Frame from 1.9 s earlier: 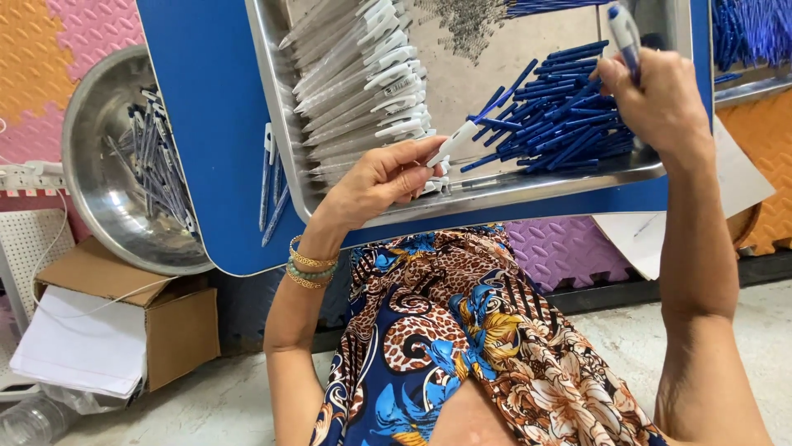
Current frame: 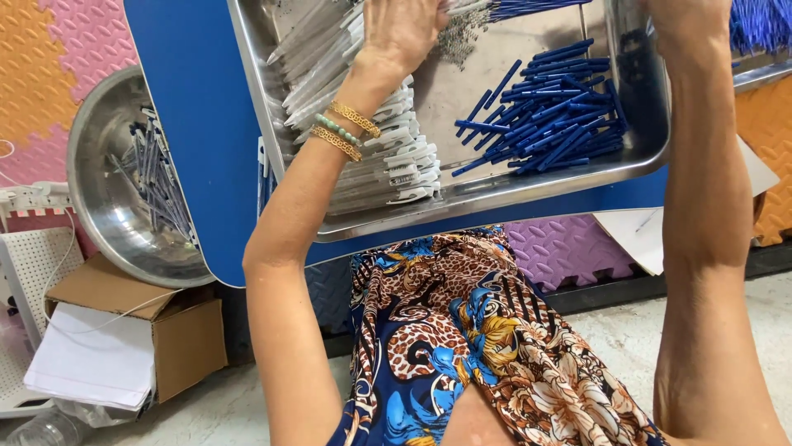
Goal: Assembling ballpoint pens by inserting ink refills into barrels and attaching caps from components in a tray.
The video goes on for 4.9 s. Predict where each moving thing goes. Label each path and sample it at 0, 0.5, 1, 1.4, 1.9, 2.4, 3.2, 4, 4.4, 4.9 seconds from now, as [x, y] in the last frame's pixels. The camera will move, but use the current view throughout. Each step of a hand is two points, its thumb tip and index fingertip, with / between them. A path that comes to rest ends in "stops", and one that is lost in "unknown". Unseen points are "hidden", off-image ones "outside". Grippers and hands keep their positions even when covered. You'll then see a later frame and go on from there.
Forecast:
assembled blue and white pen: hidden hidden hidden [638, 35] [634, 96] [563, 137] [485, 162] [457, 233] [535, 96] [469, 104]
clear pen barrel with white clip: [455, 7] [375, 17] [326, 28] hidden hidden hidden hidden hidden hidden hidden
clear pen barrel with white clip: [261, 180] hidden hidden hidden [239, 170] [281, 198] [371, 182] [376, 177] [381, 183] [398, 172]
blue pen plunger: hidden hidden hidden hidden hidden hidden [368, 109] [383, 97] [414, 112] [443, 127]
left hand: [450, 9]/[441, 14] [366, 36]/[371, 7] [316, 28]/[323, 7] [267, 38]/[269, 13] [242, 188]/[234, 168] [293, 188]/[291, 149] [381, 185]/[383, 146] [388, 180]/[389, 141] [393, 189]/[406, 152] [405, 189]/[417, 152]

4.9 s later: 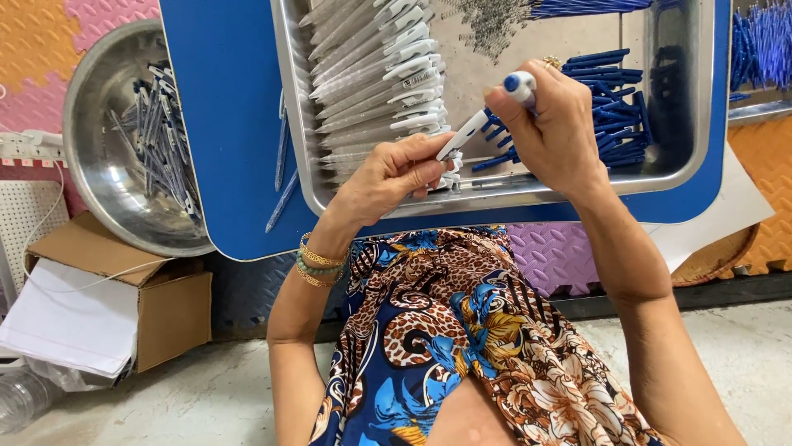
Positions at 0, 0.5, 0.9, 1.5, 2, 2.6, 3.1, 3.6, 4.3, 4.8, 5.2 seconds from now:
assembled blue and white pen: [522, 92] [687, 42] [671, 80] [575, 79] [628, 67] [658, 50] [676, 26] hidden hidden hidden [718, 87]
clear pen barrel with white clip: [443, 152] [434, 157] [459, 146] [441, 81] [423, 67] [428, 28] outside outside outside outside hidden
thin blue ink refill: hidden hidden hidden [521, 94] [521, 73] [565, 32] hidden hidden hidden hidden hidden
left hand: [442, 172]/[458, 137] [433, 177]/[448, 142] [453, 159]/[476, 130] [458, 85]/[458, 84] [421, 63]/[444, 52] outside/[425, 6] [391, 6]/outside outside [359, 3]/outside outside [292, 58]/[287, 14]
right hand: [486, 94]/[509, 111] [637, 53]/[630, 75] [619, 90]/[616, 87] [534, 84]/[510, 87] [570, 74]/[562, 67] [606, 39]/[603, 31] [631, 3]/[625, 14] outside/[597, 1] outside outside outside/[731, 70]

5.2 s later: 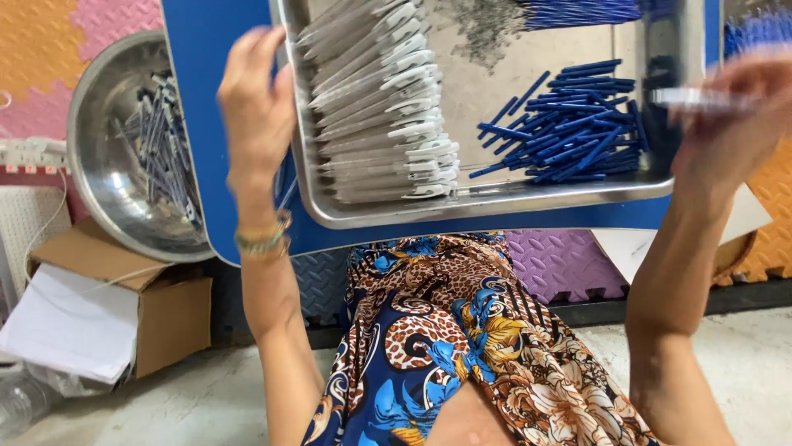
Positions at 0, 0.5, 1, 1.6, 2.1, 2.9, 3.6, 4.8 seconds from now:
assembled blue and white pen: [705, 99] [648, 198] [615, 201] [589, 196] [534, 202] [527, 204] [533, 219] [603, 148]
clear pen barrel with white clip: hidden [273, 146] [233, 176] [419, 179] [425, 183] [427, 188] [423, 189] [453, 201]
blue pen plunger: hidden hidden [178, 112] [420, 104] [434, 114] [440, 119] [443, 114] [489, 142]
left hand: [291, 70]/[286, 29] [280, 158]/[265, 138] [256, 184]/[233, 145] [419, 188]/[429, 150] [426, 186]/[437, 158] [431, 193]/[435, 157] [424, 190]/[433, 157] [445, 207]/[458, 169]
right hand: [789, 87]/[718, 82] [650, 184]/[596, 164] [586, 168]/[572, 157] [531, 166]/[539, 157] [454, 184]/[470, 178] [449, 182]/[464, 180] [458, 191]/[471, 187] [529, 142]/[502, 130]

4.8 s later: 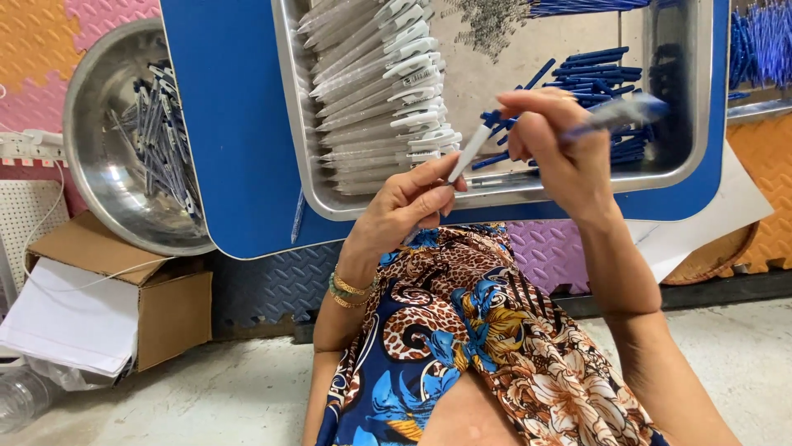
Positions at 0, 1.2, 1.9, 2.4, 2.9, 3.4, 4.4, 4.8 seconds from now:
assembled blue and white pen: [606, 118] [659, 55] [640, 62] [630, 66] [531, 111] [532, 108] [601, 88] [610, 86]
clear pen barrel with white clip: [453, 176] [444, 182] [439, 180] [444, 179] [448, 142] [439, 121] [390, 105] [391, 104]
blue pen plunger: [490, 119] [588, 28] hidden hidden hidden hidden hidden hidden
thin blue ink refill: hidden hidden hidden hidden hidden [495, 118] [502, 98] [508, 95]
left hand: [445, 186]/[458, 148] [441, 189]/[461, 158] [438, 178]/[456, 149] [445, 183]/[464, 157] [436, 134]/[462, 124] [434, 106]/[444, 115] [388, 111]/[399, 90] [403, 120]/[411, 93]
right hand: [531, 113]/[503, 104] [641, 0]/[620, 23] [611, 14]/[606, 24] [617, 82]/[627, 86] [510, 107]/[486, 119] [506, 107]/[487, 111] [556, 95]/[550, 84] [564, 94]/[558, 83]

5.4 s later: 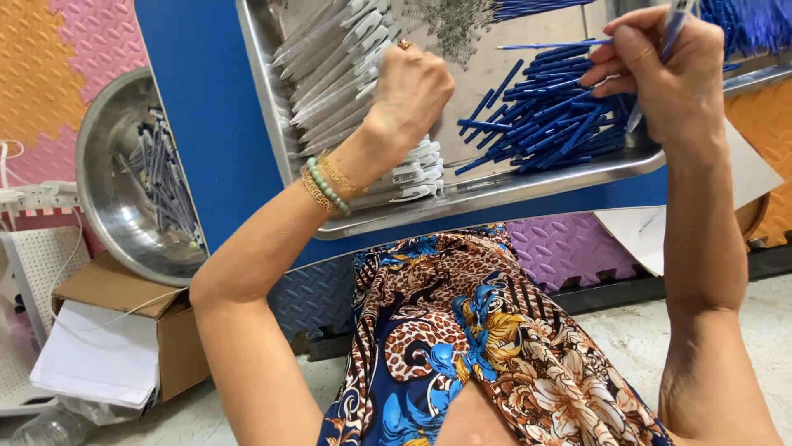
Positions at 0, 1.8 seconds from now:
left hand: [419, 76]/[412, 90] [276, 139]/[264, 108]
right hand: [613, 34]/[609, 28] outside/[691, 2]

